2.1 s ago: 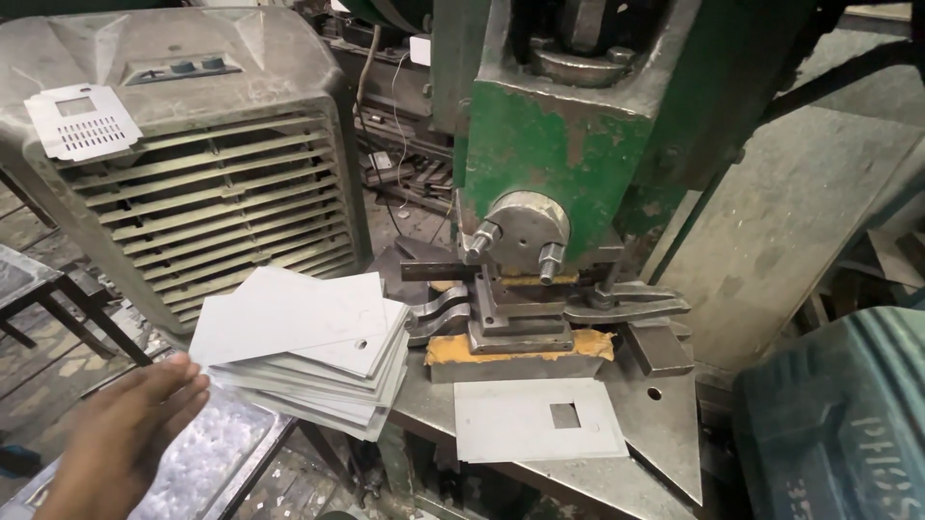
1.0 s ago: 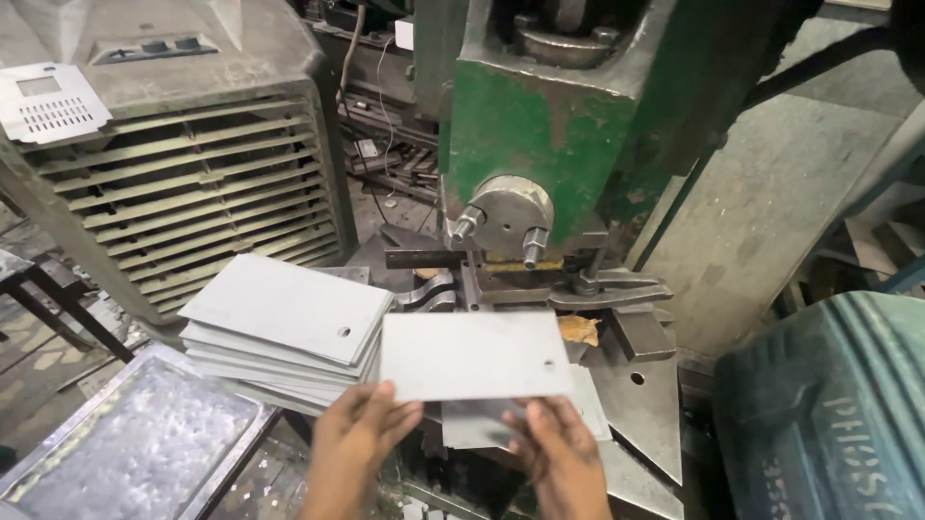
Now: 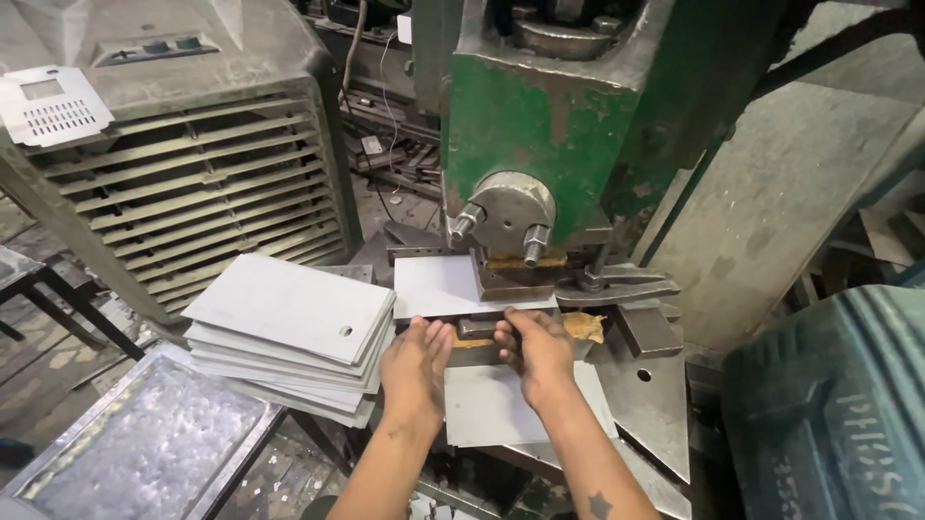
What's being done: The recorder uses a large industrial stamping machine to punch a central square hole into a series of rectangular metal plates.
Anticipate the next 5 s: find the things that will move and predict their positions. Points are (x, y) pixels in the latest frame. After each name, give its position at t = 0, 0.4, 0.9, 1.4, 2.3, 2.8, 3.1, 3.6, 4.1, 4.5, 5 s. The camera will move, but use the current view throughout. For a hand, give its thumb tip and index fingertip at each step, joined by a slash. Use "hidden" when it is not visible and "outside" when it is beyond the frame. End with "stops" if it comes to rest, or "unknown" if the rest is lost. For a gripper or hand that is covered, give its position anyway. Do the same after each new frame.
gray rectangular metal plate: (471, 286) (479, 285) (478, 284) (478, 284) (480, 283) (503, 332) (531, 394) (531, 408) stops
gray rectangular metal plate: (289, 306) (289, 306) (289, 306) (289, 306) (289, 306) (289, 306) (289, 306) (348, 306) (442, 324) (400, 306) (422, 379)
gray rectangular metal plate: hidden hidden hidden hidden hidden hidden hidden hidden hidden (312, 299) (334, 307)
left hand: (417, 320)/(429, 320) (416, 310)/(432, 314) (405, 307)/(420, 311) (408, 309)/(423, 311) (406, 306)/(423, 311) (430, 383)/(452, 389) (386, 359)/(389, 366) (386, 301)/(337, 270) (449, 329)/(421, 298) (375, 297)/(339, 275) (298, 303)/(266, 268)
right hand: (513, 310)/(514, 315) (519, 311)/(520, 325) (532, 310)/(531, 322) (533, 312)/(532, 323) (532, 311)/(530, 324) (543, 358)/(534, 358) (565, 422)/(559, 425) (451, 407)/(445, 400) (505, 354)/(500, 358) (451, 335)/(444, 336) (499, 360)/(496, 369)

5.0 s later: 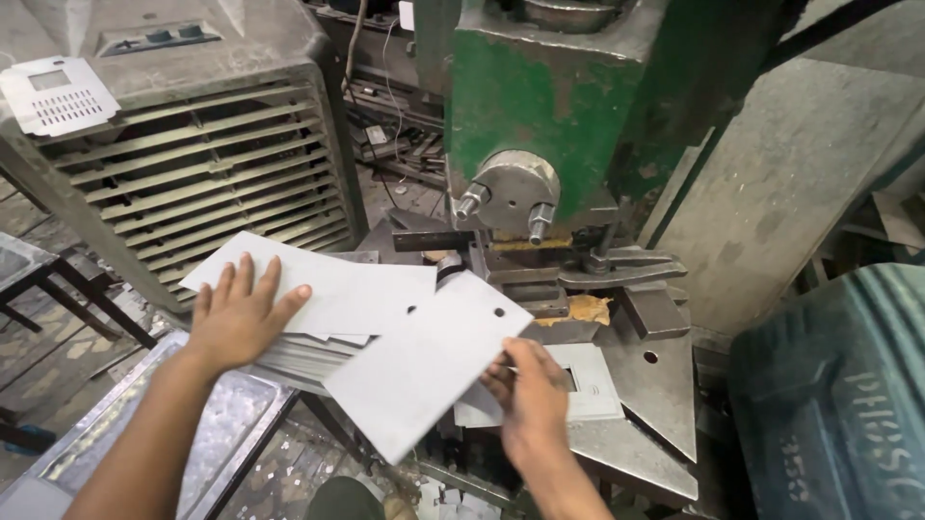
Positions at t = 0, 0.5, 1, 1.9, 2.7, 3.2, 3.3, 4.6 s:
gray rectangular metal plate: (428, 364) (475, 348) (496, 321) (482, 276) (483, 273) (483, 270) (484, 271) (538, 381)
gray rectangular metal plate: (340, 295) (299, 290) (283, 285) stops
left hand: (303, 291)/(271, 257) (261, 280)/(240, 258) (437, 354)/(411, 295) (444, 339)/(402, 257) (435, 314)/(385, 266) (435, 311)/(385, 259) (434, 310)/(386, 259) (406, 244)/(374, 229)
right hand: (504, 345)/(501, 353) (545, 365)/(542, 371) (562, 351)/(559, 356) (532, 298)/(530, 306) (529, 297)/(524, 308) (528, 296)/(524, 307) (528, 297)/(524, 308) (575, 404)/(566, 415)

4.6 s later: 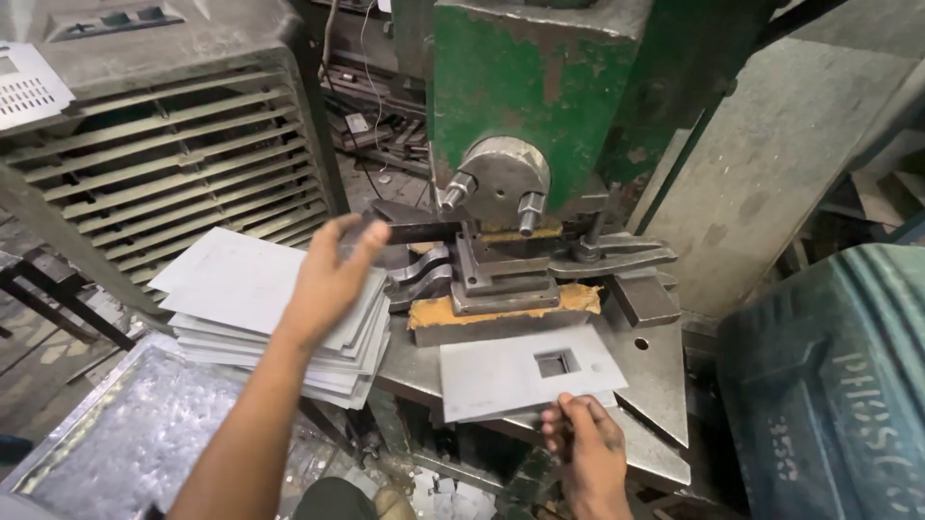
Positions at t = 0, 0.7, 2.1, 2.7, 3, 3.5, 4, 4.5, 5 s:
gray rectangular metal plate: (256, 282) (438, 312) (465, 262) (465, 263) (466, 263) (471, 263) (471, 261) stops
left hand: (390, 236)/(357, 220) (376, 234)/(378, 237) (419, 305)/(387, 235) (419, 302)/(384, 235) (421, 299)/(381, 240) (429, 299)/(374, 251) (428, 300)/(370, 239) (428, 300)/(366, 238) (431, 289)/(361, 223)
right hand: (568, 393)/(560, 404) (463, 341)/(456, 342) (506, 284)/(502, 289) (487, 287)/(484, 296) (526, 282)/(523, 294) (531, 285)/(527, 298) (532, 285)/(527, 299) (531, 284)/(525, 297) (522, 297)/(522, 303)

